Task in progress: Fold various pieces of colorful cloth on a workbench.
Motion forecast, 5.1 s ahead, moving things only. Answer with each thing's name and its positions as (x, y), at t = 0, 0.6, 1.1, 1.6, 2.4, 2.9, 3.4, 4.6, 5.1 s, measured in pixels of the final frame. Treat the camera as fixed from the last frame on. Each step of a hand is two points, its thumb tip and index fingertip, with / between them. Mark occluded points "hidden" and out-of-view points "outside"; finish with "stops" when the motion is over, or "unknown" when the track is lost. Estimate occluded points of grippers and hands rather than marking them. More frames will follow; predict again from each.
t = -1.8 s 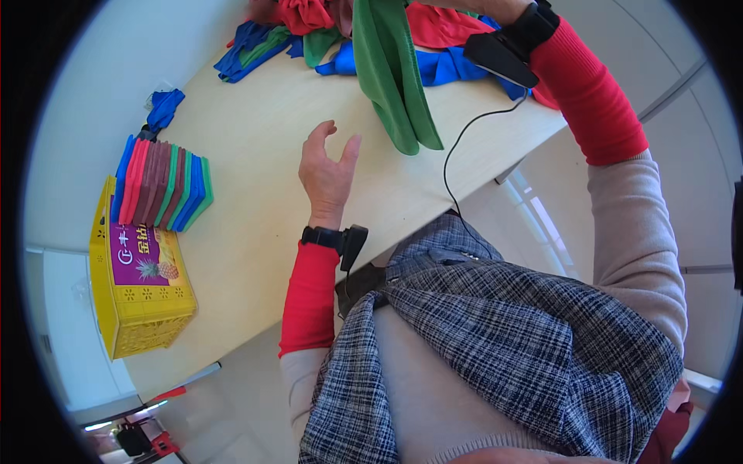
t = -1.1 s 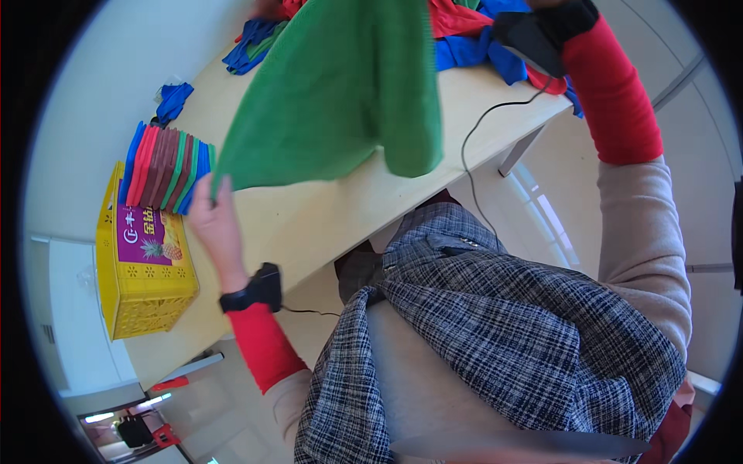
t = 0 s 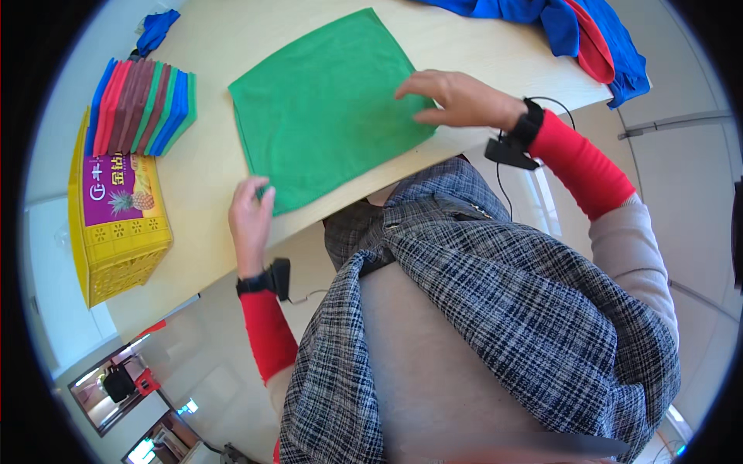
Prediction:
green cloth: (327, 111) (316, 120) (318, 119) (312, 123) (311, 126) (303, 115) (304, 92) (299, 112) (287, 76)
left hand: (269, 188)/(263, 180) (269, 210)/(267, 216) (251, 215)/(249, 211) (257, 213)/(254, 205) (269, 213)/(262, 206) (279, 203)/(270, 192) (212, 180)/(208, 173) (118, 150)/(124, 140) (210, 182)/(209, 172)
right hand: (420, 113)/(403, 95) (432, 110)/(426, 107) (427, 138)/(419, 130) (435, 139)/(424, 131) (429, 140)/(424, 135) (419, 79)/(410, 74) (409, 54)/(402, 47) outside (418, 65)/(417, 55)

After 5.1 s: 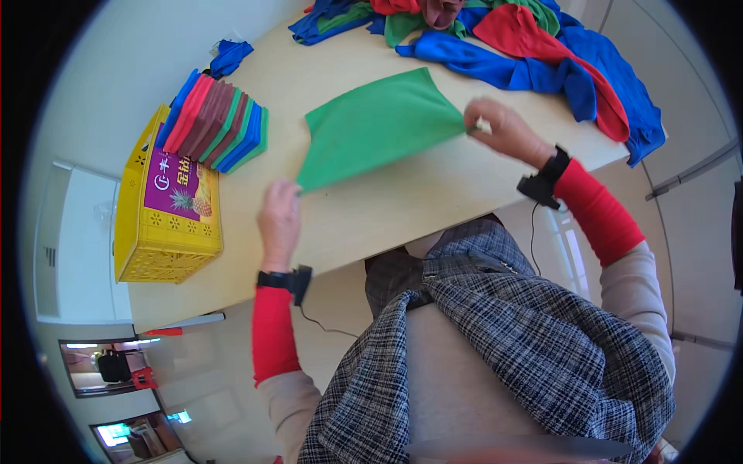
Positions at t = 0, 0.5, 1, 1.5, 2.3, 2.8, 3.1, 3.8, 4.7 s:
green cloth: (378, 128) (394, 157) (399, 164) (399, 164) (399, 164) (399, 164) (399, 164) (396, 180) (393, 162)
left hand: (294, 199)/(296, 191) (336, 246)/(336, 239) (358, 168)/(344, 146) (352, 166)/(334, 145) (334, 157)/(317, 144) (360, 225)/(344, 199) (363, 253)/(353, 221) (325, 246)/(322, 237) (324, 208)/(305, 192)
right hand: (473, 132)/(472, 124) (484, 192)/(484, 185) (395, 163)/(400, 135) (420, 124)/(429, 97) (441, 109)/(452, 89) (442, 180)/(446, 146) (466, 215)/(457, 174) (481, 185)/(470, 179) (459, 149)/(464, 130)

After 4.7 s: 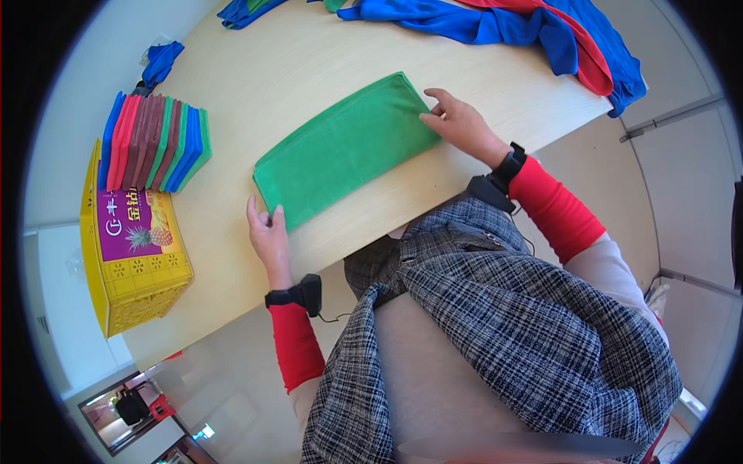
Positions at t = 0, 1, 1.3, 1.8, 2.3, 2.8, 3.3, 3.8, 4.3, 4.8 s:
green cloth: (345, 148) (363, 168) (363, 168) (363, 168) (363, 168) (363, 168) (363, 168) (363, 168) (363, 168) (355, 170)
left hand: (277, 211)/(253, 198) (330, 185)/(309, 160) (321, 186)/(297, 163) (297, 179)/(270, 167) (329, 190)/(306, 168) (321, 191)/(300, 168) (321, 168)/(304, 143) (295, 180)/(272, 165) (299, 204)/(268, 191) (287, 202)/(285, 197)
right hand: (423, 118)/(426, 95) (314, 206)/(314, 167) (361, 150)/(367, 114) (383, 126)/(390, 92) (389, 126)/(396, 93) (400, 137)/(408, 102) (361, 165)/(359, 129) (392, 136)/(393, 102) (382, 172)/(378, 128) unknown

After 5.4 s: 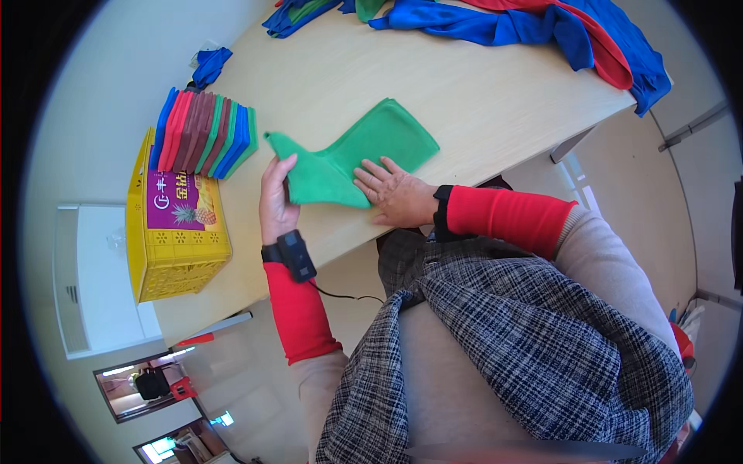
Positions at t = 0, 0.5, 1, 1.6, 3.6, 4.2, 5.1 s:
green cloth: (348, 160) (384, 142) stops
left hand: (289, 156)/(294, 148) (397, 122)/(388, 130) (355, 151)/(347, 147) (379, 173)/(356, 145) (387, 188)/(368, 163) (383, 191)/(372, 167) (386, 208)/(377, 175)
right hand: (374, 222)/(358, 181) (393, 239)/(371, 205) (399, 229)/(375, 198) (353, 205)/(354, 189) (398, 169)/(371, 155) (421, 144)/(394, 132) (365, 172)/(358, 140)

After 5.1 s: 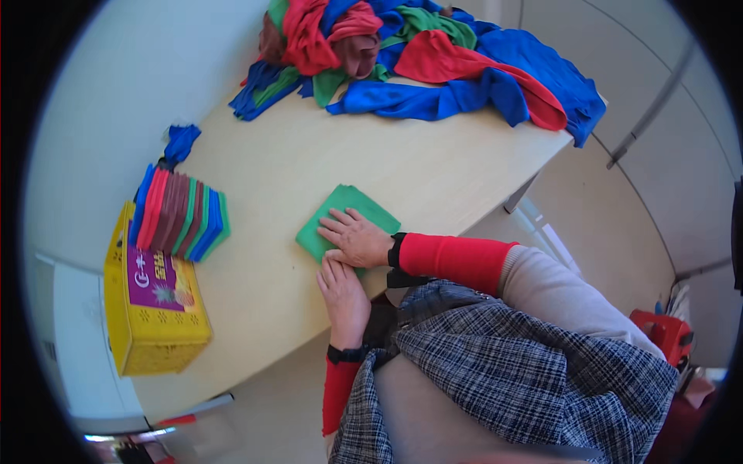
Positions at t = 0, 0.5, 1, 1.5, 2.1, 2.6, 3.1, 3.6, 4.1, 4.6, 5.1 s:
left hand: (353, 286)/(342, 257) (334, 281)/(324, 257) (335, 238)/(314, 222) (347, 252)/(325, 231) (346, 259)/(325, 241) (342, 260)/(322, 242) (342, 264)/(324, 245) (343, 259)/(323, 240) (346, 259)/(325, 241) (334, 234)/(313, 220) (356, 249)/(332, 232)
right hand: (331, 254)/(322, 225) (338, 236)/(332, 208) (336, 237)/(329, 211) (335, 237)/(330, 211) (332, 244)/(324, 217) (326, 259)/(318, 233) (344, 227)/(339, 199) (360, 209)/(353, 187) (328, 246)/(319, 221) (335, 230)/(328, 207) (337, 228)/(331, 205)

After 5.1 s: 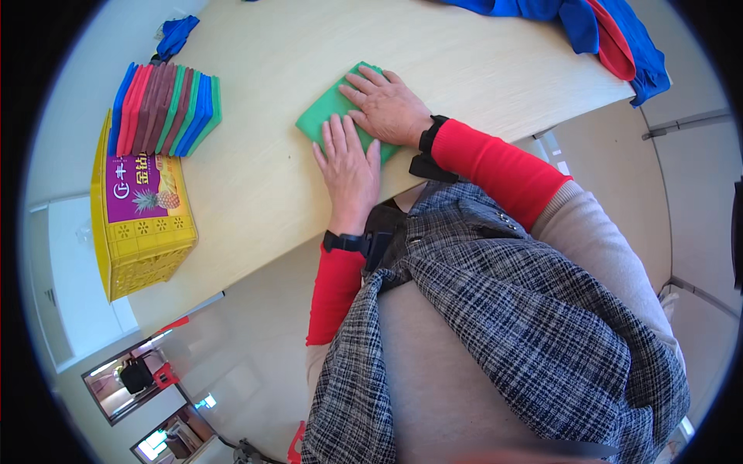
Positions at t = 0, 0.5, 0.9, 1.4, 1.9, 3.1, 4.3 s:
left hand: (372, 140)/(343, 117) (365, 162)/(335, 137) (355, 166)/(329, 144) (372, 141)/(342, 120) (372, 137)/(345, 114) unknown
right hand: (350, 112)/(346, 85) (359, 107)/(355, 81) (354, 115)/(343, 86) (372, 113)/(357, 90) unknown

